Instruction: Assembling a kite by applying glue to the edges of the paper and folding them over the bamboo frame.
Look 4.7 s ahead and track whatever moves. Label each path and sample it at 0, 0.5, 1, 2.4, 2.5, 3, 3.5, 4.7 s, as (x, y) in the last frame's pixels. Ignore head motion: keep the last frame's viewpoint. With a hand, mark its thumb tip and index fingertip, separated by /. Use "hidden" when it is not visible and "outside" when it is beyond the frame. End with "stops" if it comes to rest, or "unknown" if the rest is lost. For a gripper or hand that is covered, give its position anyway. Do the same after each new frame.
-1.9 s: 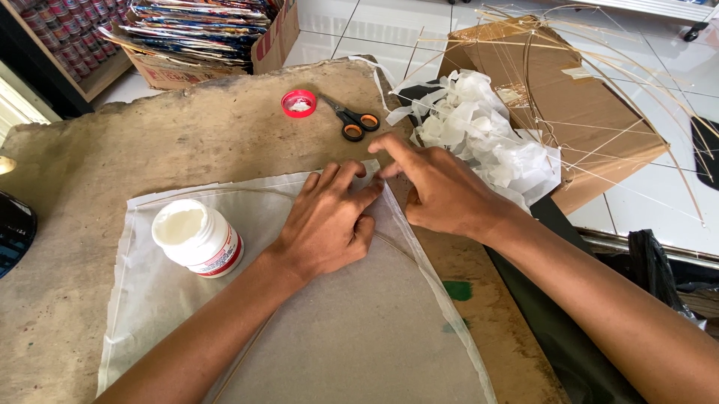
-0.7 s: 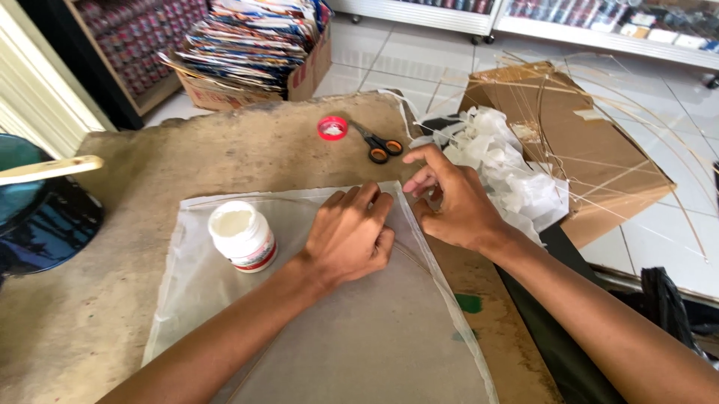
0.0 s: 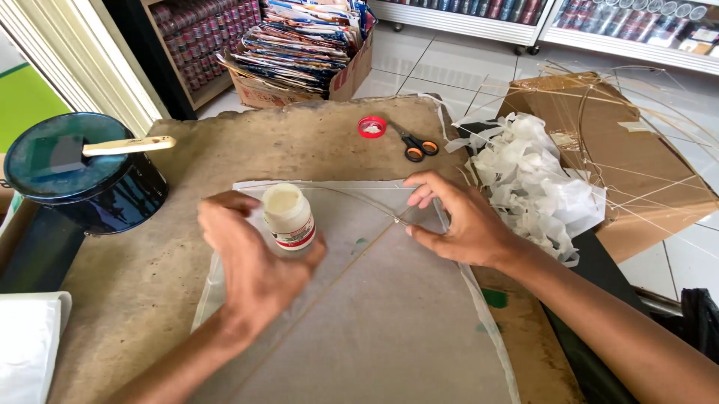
white glue jar with red label: (290, 218) (288, 213) (281, 190) (335, 147) stops
white paper kite with bamboo frame: (320, 301) (320, 301) (320, 301) (320, 301) (320, 301) (320, 312) (315, 313) (328, 313)
left hand: (314, 238)/(253, 206) (312, 238)/(258, 197) (302, 218)/(264, 180) (326, 258)/(322, 253) (336, 280)/(321, 272) (331, 287)/(325, 293) (321, 309)/(310, 323) (313, 320)/(317, 330)
right hand: (412, 231)/(406, 190) (357, 263)/(334, 231) (335, 280)/(315, 249) (357, 266)/(336, 246) (360, 261)/(336, 245) (370, 253)/(344, 238) (374, 275)/(337, 254) (392, 252)/(367, 236)

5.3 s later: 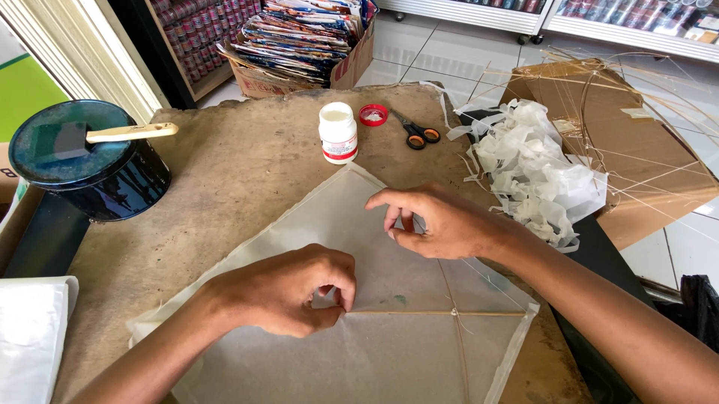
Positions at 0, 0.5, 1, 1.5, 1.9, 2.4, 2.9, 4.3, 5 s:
white paper kite with bamboo frame: (337, 312) (345, 298) (349, 299) (348, 302) (336, 308) (340, 304) (345, 302) (372, 286) (367, 282)
left hand: (331, 312)/(336, 326) (341, 305)/(343, 309) (350, 308)/(363, 310) (352, 307)/(366, 310) (340, 310)/(355, 311) (383, 316)/(395, 312) (392, 329)/(414, 340) (407, 308)/(429, 324) (408, 295)/(424, 316)
right hand: (397, 233)/(371, 214) (403, 241)/(387, 223) (407, 238)/(393, 226) (409, 243)/(384, 221) (406, 262)/(389, 248) (437, 217)/(427, 206) (445, 211)/(429, 198) (435, 216)/(421, 202) (434, 214)/(419, 200)

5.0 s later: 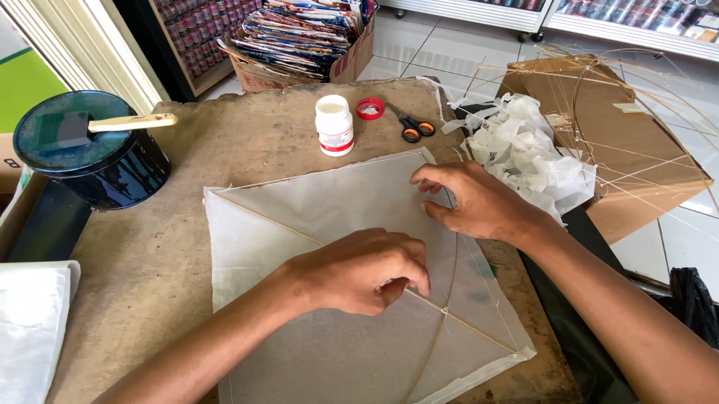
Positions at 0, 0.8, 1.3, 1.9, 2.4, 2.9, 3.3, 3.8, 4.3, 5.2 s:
left hand: (400, 280)/(414, 300) (330, 179)/(333, 172) (326, 172)/(325, 171) (329, 163)/(329, 163) (340, 173)/(341, 166) (351, 201)/(356, 190) (339, 152)/(312, 120) (353, 146)/(323, 115) (354, 143)/(323, 113) (356, 140)/(337, 103)
right hand: (427, 204)/(412, 190) (429, 208)/(418, 191) (444, 200)/(424, 185) (389, 234)/(376, 192) (385, 238)/(373, 193) (389, 236)/(377, 191) (392, 222)/(379, 187) (396, 203)/(388, 167) (397, 204)/(387, 167) (361, 147)/(360, 115)

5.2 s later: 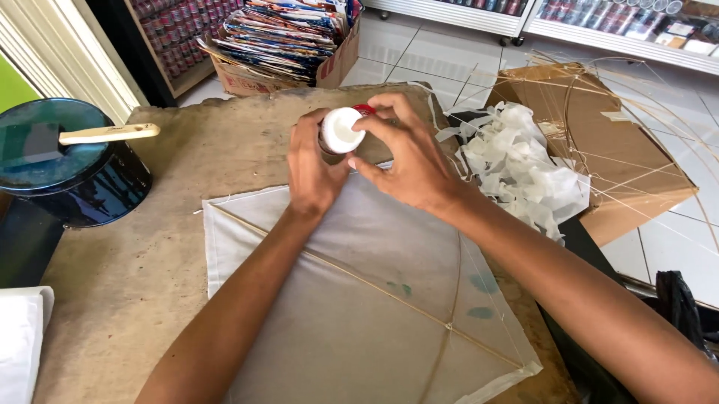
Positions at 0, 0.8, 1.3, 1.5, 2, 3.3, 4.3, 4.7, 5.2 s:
white glue jar with red label: (340, 132) (351, 137) (352, 138) (352, 139) (353, 140) (353, 138) (336, 135) (329, 135) (329, 135)
left hand: (350, 151)/(330, 114) (356, 152)/(343, 118) (357, 154)/(344, 118) (356, 156)/(345, 118) (358, 157)/(345, 119) (355, 158)/(345, 118) (354, 154)/(313, 108) (384, 160)/(385, 149) (482, 320)/(490, 312)
right hand: (358, 160)/(356, 128) (355, 163)/(354, 136) (356, 166)/(354, 135) (357, 167)/(355, 134) (356, 172)/(356, 135) (360, 170)/(360, 132) (419, 220)/(416, 170) (458, 259)/(451, 214) (544, 298)/(507, 288)

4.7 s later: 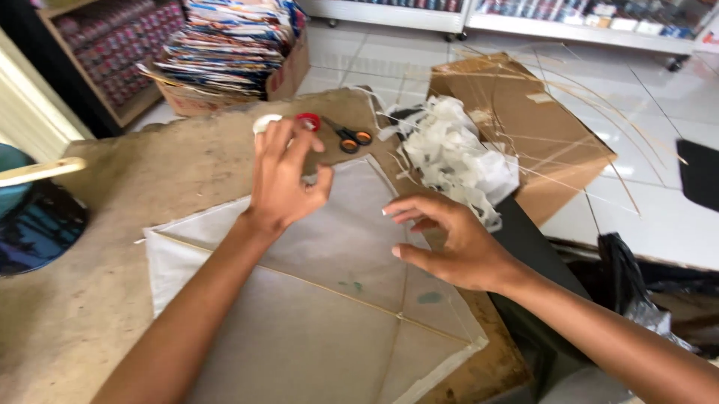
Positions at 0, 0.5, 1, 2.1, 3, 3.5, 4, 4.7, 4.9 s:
left hand: (320, 165)/(317, 154) (424, 306)/(431, 298) (428, 308)/(437, 312) (428, 337)/(445, 344) (440, 335)/(449, 343) (443, 334)/(456, 341) (441, 336)/(451, 343) (432, 332)/(453, 343) (433, 333)/(451, 345)
right hand: (397, 251)/(385, 208) (479, 276)/(444, 272) (483, 311)/(461, 304) (514, 341)/(474, 346) (514, 337)/(473, 346) (513, 322)/(467, 331) (522, 335)/(475, 344) (526, 337)/(477, 342) (530, 339)/(476, 346)

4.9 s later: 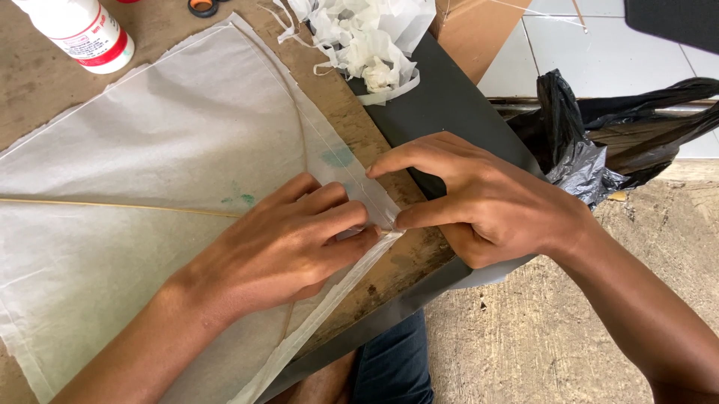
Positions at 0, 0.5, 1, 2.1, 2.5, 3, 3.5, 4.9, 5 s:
left hand: (345, 229)/(366, 237) (344, 231)/(366, 240) (340, 237)/(370, 239) (344, 236)/(373, 234) (360, 239)/(353, 243) (340, 239)/(374, 239) (341, 238)/(377, 234) (354, 242)/(371, 242) (355, 240)/(366, 246)
right hand: (455, 208)/(392, 231) (452, 197)/(379, 208) (444, 199)/(370, 185) (447, 198)/(383, 209) (444, 196)/(377, 199) (456, 196)/(391, 222) (463, 204)/(396, 229) (443, 199)/(368, 187) (443, 200)/(363, 175)

